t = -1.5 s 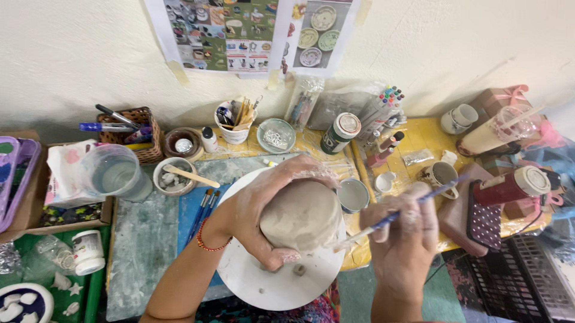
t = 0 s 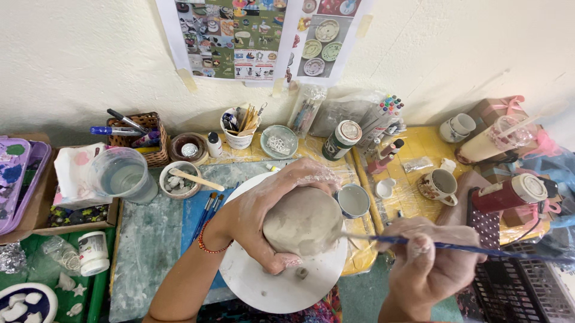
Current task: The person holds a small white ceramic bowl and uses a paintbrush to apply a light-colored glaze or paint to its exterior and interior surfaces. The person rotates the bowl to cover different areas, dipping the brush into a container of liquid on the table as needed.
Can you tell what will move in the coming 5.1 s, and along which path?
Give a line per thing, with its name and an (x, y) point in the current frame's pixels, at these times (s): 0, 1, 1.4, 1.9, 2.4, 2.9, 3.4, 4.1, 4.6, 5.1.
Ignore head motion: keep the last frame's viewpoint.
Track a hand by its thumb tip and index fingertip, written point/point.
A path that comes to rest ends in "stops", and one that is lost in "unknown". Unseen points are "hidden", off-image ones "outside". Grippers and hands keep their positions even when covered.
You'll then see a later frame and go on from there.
small pale gray clay bowl: (303, 222) (302, 219) (302, 220) (301, 222) (301, 222) (285, 227) (300, 218) (319, 170) (330, 213) (334, 217)
long blue-handled paintbrush: (454, 247) (454, 241) (453, 247) (454, 275) (446, 280) (420, 237) (381, 228) (389, 212) (407, 213) (402, 226)
left hand: (287, 263)/(326, 189) (290, 261)/(324, 188) (289, 262)/(322, 189) (289, 265)/(322, 192) (288, 265)/(321, 192) (246, 256)/(318, 169) (258, 238)/(325, 138) (302, 171)/(318, 126) (331, 256)/(350, 180) (328, 263)/(342, 153)
right hand: (426, 232)/(427, 227) (441, 226)/(449, 225) (431, 231)/(436, 226) (420, 260)/(429, 249) (410, 271)/(426, 257) (435, 239)/(414, 237) (394, 226)/(384, 225) (378, 207)/(381, 209) (410, 212)/(404, 213) (412, 226)/(407, 222)

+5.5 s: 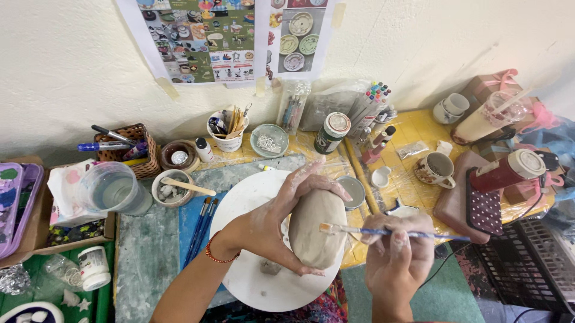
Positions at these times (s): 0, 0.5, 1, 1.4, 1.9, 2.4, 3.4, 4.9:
small pale gray clay bowl: (317, 229) (315, 240) (310, 248) (309, 248) (306, 250) (306, 254) (307, 253) (305, 231)
long blue-handled paintbrush: (394, 233) (396, 259) (437, 227) (439, 232) (448, 208) (450, 213) (458, 261) (454, 256)
left hand: (315, 276)/(316, 162) (309, 291)/(317, 170) (296, 294)/(314, 178) (289, 296)/(316, 183) (288, 298)/(315, 183) (289, 303)/(320, 188) (288, 299)/(322, 196) (295, 278)/(301, 179)
right hand: (400, 235)/(395, 230) (398, 267)/(402, 254) (435, 236)/(423, 231) (422, 238)/(416, 231) (424, 218)/(416, 218) (426, 222)/(420, 222) (440, 265)/(429, 260) (422, 257)/(413, 246)

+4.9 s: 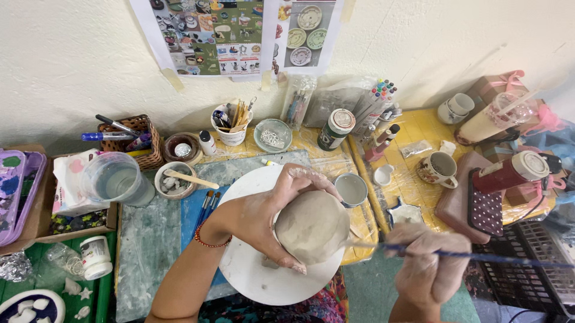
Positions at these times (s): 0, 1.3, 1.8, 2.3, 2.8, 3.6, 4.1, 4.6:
small pale gray clay bowl: (312, 226) (312, 223) (312, 221) (315, 229) (312, 236) (307, 237) (309, 223) (314, 217)
long blue-handled paintbrush: (460, 255) (461, 268) (459, 277) (448, 283) (408, 285) (460, 256) (444, 261) (379, 246)
left hand: (300, 272)/(309, 174) (301, 269)/(313, 171) (301, 266)/(321, 169) (298, 274)/(323, 174) (290, 278)/(329, 194) (288, 281)/(313, 204) (304, 272)/(305, 187) (322, 258)/(303, 182)
right hand: (428, 255)/(419, 244) (438, 263)/(453, 253) (421, 269)/(439, 250) (412, 285)/(419, 261) (406, 289)/(408, 271) (435, 246)/(440, 241) (439, 268)/(436, 247) (323, 241)/(364, 249)

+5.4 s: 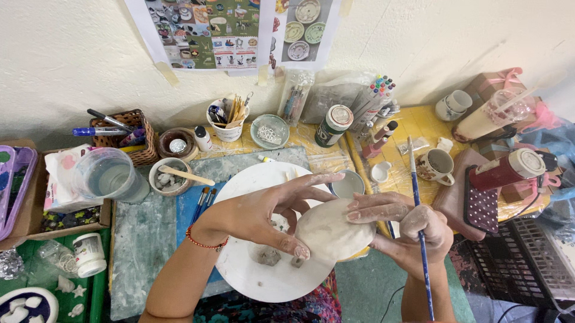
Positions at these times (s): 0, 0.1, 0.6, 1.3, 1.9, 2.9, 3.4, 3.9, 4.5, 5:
small pale gray clay bowl: (335, 231) (335, 234) (326, 204) (313, 171) (331, 175) (330, 169) (312, 160) (310, 164) (328, 213) (329, 232)
long blue-handled paintbrush: (420, 230) (418, 230) (467, 237) (367, 258) (361, 269) (382, 255) (385, 197) (390, 200) (425, 237) (420, 254)
left hand: (301, 258)/(333, 175) (300, 266)/(338, 179) (307, 240)/(322, 173) (310, 205)/(307, 141) (332, 206)/(326, 151) (325, 200)/(324, 144) (303, 193)/(307, 132) (305, 202)/(306, 132) (309, 254)/(330, 162) (296, 269)/(341, 179)
right hand: (361, 235)/(407, 230) (362, 237)/(406, 234) (489, 241)/(446, 223) (351, 247)/(359, 246) (341, 259)/(348, 256) (389, 246)/(383, 254) (369, 190)/(374, 196) (388, 192)/(383, 199) (422, 226)/(426, 232) (407, 252)/(416, 250)

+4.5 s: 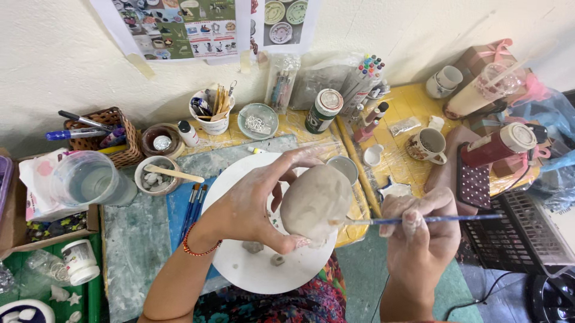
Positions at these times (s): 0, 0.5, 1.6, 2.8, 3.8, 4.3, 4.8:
small pale gray clay bowl: (316, 203) (317, 222) (315, 243) (308, 279) (309, 285) (319, 272) (318, 273)
long blue-handled paintbrush: (416, 220) (411, 238) (456, 322) outside outside (447, 318) (435, 312)
left hand: (299, 246)/(315, 149) (285, 263)/(327, 166) (291, 283)/(327, 180) (274, 316)/(328, 220) (279, 322)/(334, 232) (292, 314)/(344, 233) (287, 314)/(344, 237)
right hand: (412, 209)/(416, 214) (397, 236)/(407, 233) (419, 318)/(417, 302) outside outside/(420, 319) (474, 319)/(468, 307) (455, 313)/(458, 301)

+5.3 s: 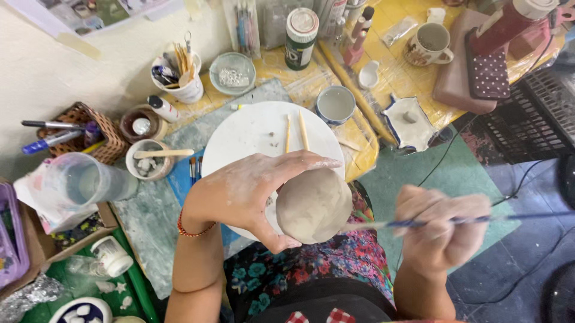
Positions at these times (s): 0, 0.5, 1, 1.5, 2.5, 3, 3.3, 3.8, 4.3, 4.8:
small pale gray clay bowl: (314, 205) (313, 213) (312, 217) (314, 212) (315, 208) (316, 211) (319, 216) (322, 223) stops
long blue-handled paintbrush: (456, 221) (446, 253) (447, 269) (442, 257) (467, 225) (482, 223) (443, 254) (450, 267) (466, 265) (482, 254)
left hand: (291, 247)/(330, 164) (286, 255)/(327, 169) (283, 258)/(332, 173) (288, 252)/(331, 170) (293, 250)/(334, 165) (293, 252)/(333, 167) (293, 257)/(338, 171) (290, 262)/(340, 177) (287, 265)/(341, 182) (293, 266)/(343, 181)
right hand: (443, 227)/(445, 213) (420, 251)/(416, 242) (413, 267)/(422, 250) (414, 257)/(421, 240) (445, 218)/(442, 209) (457, 211)/(452, 207) (426, 251)/(422, 240) (453, 268)/(451, 251) (461, 266)/(454, 249) (481, 251)/(478, 241)

